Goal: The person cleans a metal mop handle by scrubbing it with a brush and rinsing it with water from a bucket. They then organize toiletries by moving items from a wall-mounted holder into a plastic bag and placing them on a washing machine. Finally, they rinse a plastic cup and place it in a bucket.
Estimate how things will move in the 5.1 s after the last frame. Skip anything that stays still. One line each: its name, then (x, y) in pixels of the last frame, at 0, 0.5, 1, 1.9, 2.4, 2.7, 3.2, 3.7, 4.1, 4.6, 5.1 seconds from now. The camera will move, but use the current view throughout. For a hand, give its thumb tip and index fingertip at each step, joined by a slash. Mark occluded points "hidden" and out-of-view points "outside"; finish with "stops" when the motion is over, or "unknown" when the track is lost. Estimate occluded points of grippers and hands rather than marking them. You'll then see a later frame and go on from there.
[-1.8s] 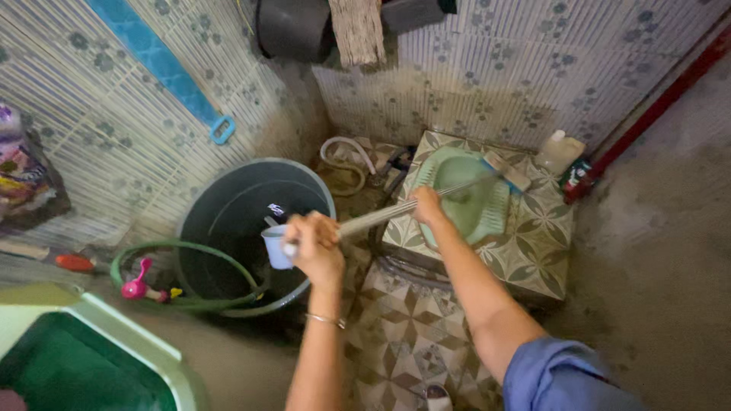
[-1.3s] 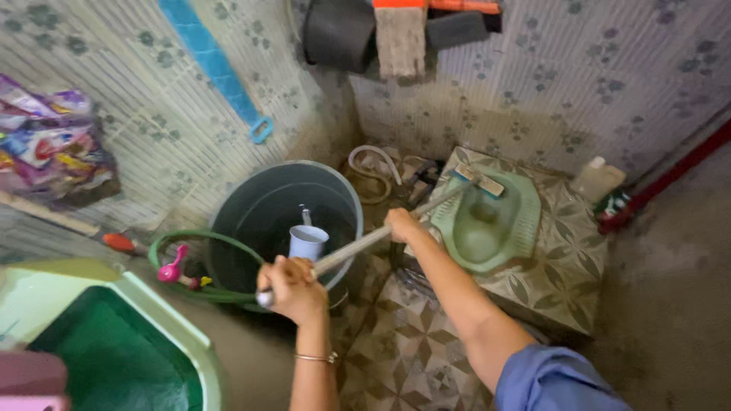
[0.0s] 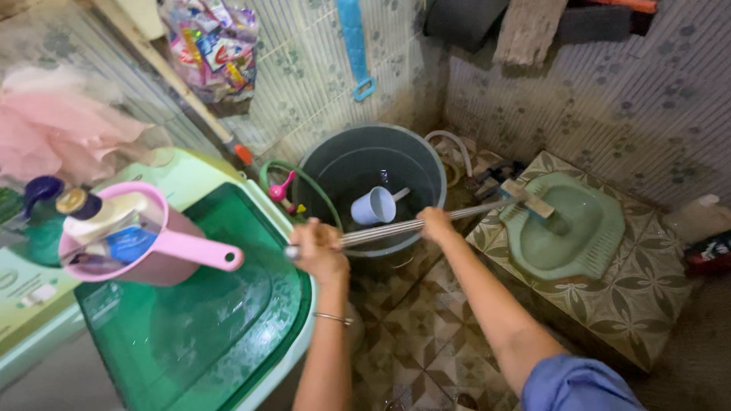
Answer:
long-handled scrub brush with striped pole: (411, 226) (387, 250) (389, 254) (376, 239) (369, 241) (381, 219) (384, 219) (452, 199) (460, 200) (458, 215) (534, 251)
left hand: (313, 222)/(310, 243) (287, 257)/(288, 282) (269, 257)/(263, 284) (272, 234)/(264, 262) (251, 217)/(239, 244) (287, 215)/(276, 235) (251, 203)/(247, 228) (383, 182)/(382, 205) (391, 190)/(383, 209) (397, 217)/(394, 241) (467, 241)/(451, 261)
right hand: (423, 226)/(421, 226) (407, 243)/(408, 240) (401, 248)/(407, 248) (384, 228)/(389, 232) (388, 235)/(392, 234) (392, 220)/(396, 222) (395, 228)/(398, 223) (457, 210)/(464, 207) (463, 208)/(466, 206) (455, 217)/(456, 216) (521, 255)/(525, 253)

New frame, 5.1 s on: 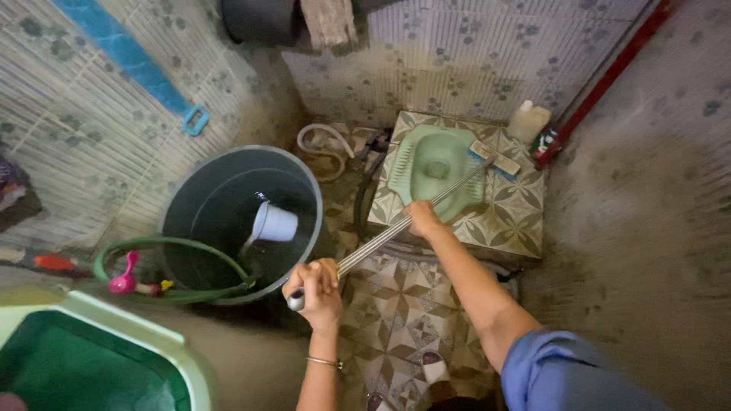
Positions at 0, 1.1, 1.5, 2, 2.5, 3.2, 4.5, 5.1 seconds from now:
long-handled scrub brush with striped pole: (400, 226) (381, 264) (381, 274) (352, 295) (345, 289) (337, 262) (345, 283) (333, 287)
left hand: (315, 266)/(310, 291) (248, 279)/(245, 305) (246, 296)/(247, 315) (174, 307)/(179, 332) (167, 299)/(176, 323) (169, 257)/(176, 276) (243, 254)/(231, 267) (221, 272)/(211, 291)
right hand: (403, 223)/(406, 220) (399, 257)/(402, 253) (400, 265)/(401, 260) (374, 284)/(373, 279) (371, 283)/(370, 277) (365, 257)/(363, 255) (365, 279)/(370, 276) (349, 279)/(357, 275)

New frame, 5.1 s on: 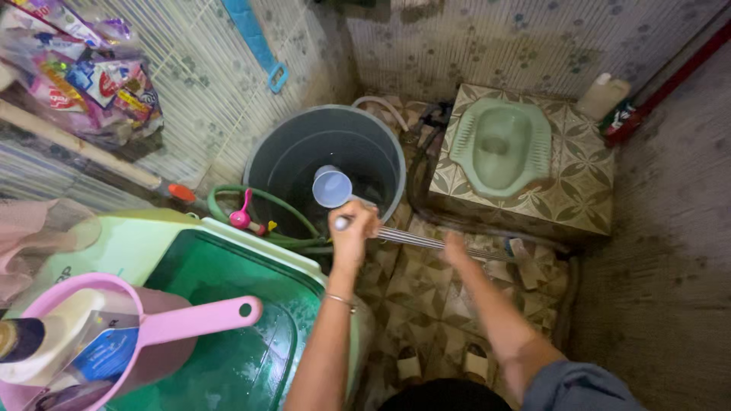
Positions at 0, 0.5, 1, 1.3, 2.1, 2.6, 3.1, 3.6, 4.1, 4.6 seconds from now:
long-handled scrub brush with striped pole: (434, 244) (413, 230) (395, 221) (382, 217) (399, 220) (442, 244) (383, 197) (408, 149) (430, 135) (436, 134)
left hand: (370, 207)/(362, 224) (358, 183)/(346, 203) (348, 153)/(339, 179) (331, 161)/(325, 189) (353, 167)/(343, 196) (396, 202)/(389, 223) (375, 142)/(361, 169) (422, 74)/(404, 93) (474, 75)/(455, 90) (479, 79)/(464, 90)
right hand: (427, 246)/(435, 243) (416, 239)/(425, 236) (392, 225)/(392, 223) (385, 218)/(394, 218) (394, 225)/(399, 225) (428, 243)/(432, 242) (369, 199)/(379, 204) (382, 159)/(388, 160) (399, 149)/(407, 154) (403, 140)/(407, 143)

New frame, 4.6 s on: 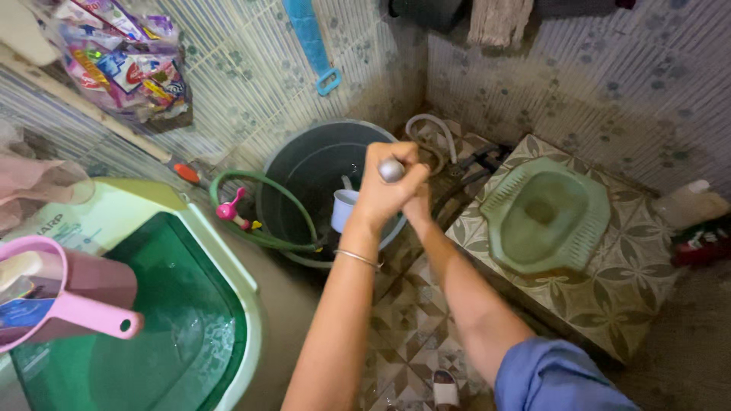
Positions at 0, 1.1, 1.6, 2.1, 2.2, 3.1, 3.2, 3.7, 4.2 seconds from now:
long-handled scrub brush with striped pole: (408, 196) (400, 238) (400, 242) (397, 234) (398, 237) (400, 239) (401, 236) (396, 244) (409, 254)
left hand: (424, 171)/(405, 177) (406, 251)/(392, 271) (415, 263)/(393, 276) (412, 261)/(390, 272) (414, 268)/(395, 276) (411, 262)/(392, 275) (412, 259)/(393, 271) (413, 266)/(400, 278) (402, 242)/(399, 261)
right hand: (396, 183)/(400, 186) (389, 231)/(396, 227) (392, 234)/(401, 229) (389, 232)/(396, 223) (391, 234)/(397, 224) (396, 232)/(397, 224) (396, 225)/(396, 218) (393, 254)/(393, 236) (404, 246)/(402, 238)

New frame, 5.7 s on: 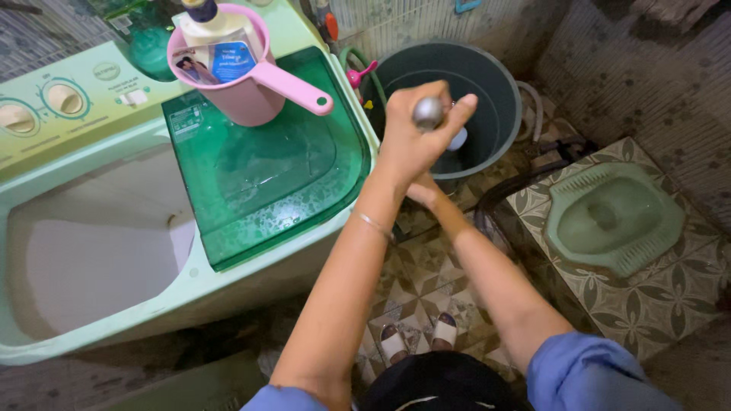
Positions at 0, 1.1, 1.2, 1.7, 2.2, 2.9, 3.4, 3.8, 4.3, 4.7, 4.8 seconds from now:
long-handled scrub brush with striped pole: (420, 171) (434, 163) (431, 156) (434, 154) (427, 158) (423, 159) (409, 187) (441, 200) (408, 202) (464, 198) (476, 192)
left hand: (469, 100)/(437, 121) (494, 119)/(459, 130) (490, 101)/(455, 116) (490, 94)/(458, 111) (477, 90)/(451, 111) (461, 95)/(436, 117) (396, 109)/(393, 140) (443, 149)/(431, 156) (429, 138)/(409, 162) (480, 151)/(455, 173) (515, 135)/(486, 152)
right hand: (387, 172)/(387, 152) (426, 137)/(416, 131) (428, 130)/(421, 123) (396, 161)/(401, 144) (402, 158)/(399, 154) (393, 148)/(396, 148) (388, 201)/(406, 204) (425, 213)/(436, 214) (389, 213)/(399, 219) (444, 204)/(451, 206) (453, 203)/(462, 211)

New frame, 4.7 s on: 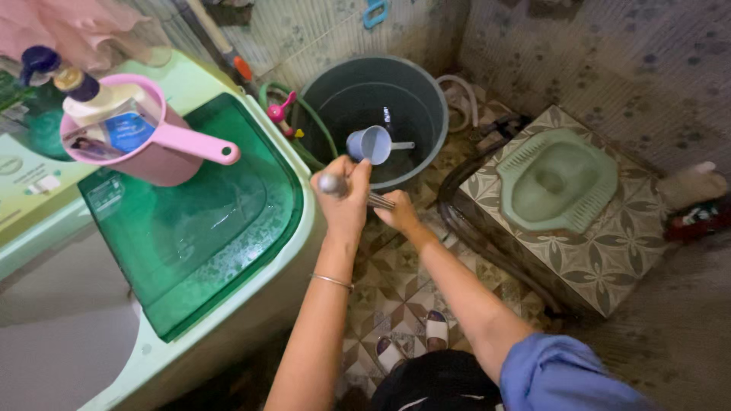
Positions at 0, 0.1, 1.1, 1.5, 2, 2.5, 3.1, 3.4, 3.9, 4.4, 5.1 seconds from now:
long-handled scrub brush with striped pole: (380, 202) (389, 194) (581, 174) (612, 196) (717, 336) outside outside outside outside hidden hidden
left hand: (366, 160)/(351, 185) (390, 138)/(371, 160) (574, 151)/(587, 136) (594, 166)/(601, 154) (669, 294)/(692, 279) (712, 357)/outside (724, 357)/outside (685, 307)/(720, 287) (546, 151)/(548, 129) (369, 89)/(358, 72) outside
right hand: (375, 209)/(383, 209) (383, 206)/(393, 210) (574, 162)/(573, 167) (610, 175)/(605, 185) outside outside outside outside (582, 147)/(595, 158) (397, 83)/(410, 82) (230, 5)/outside

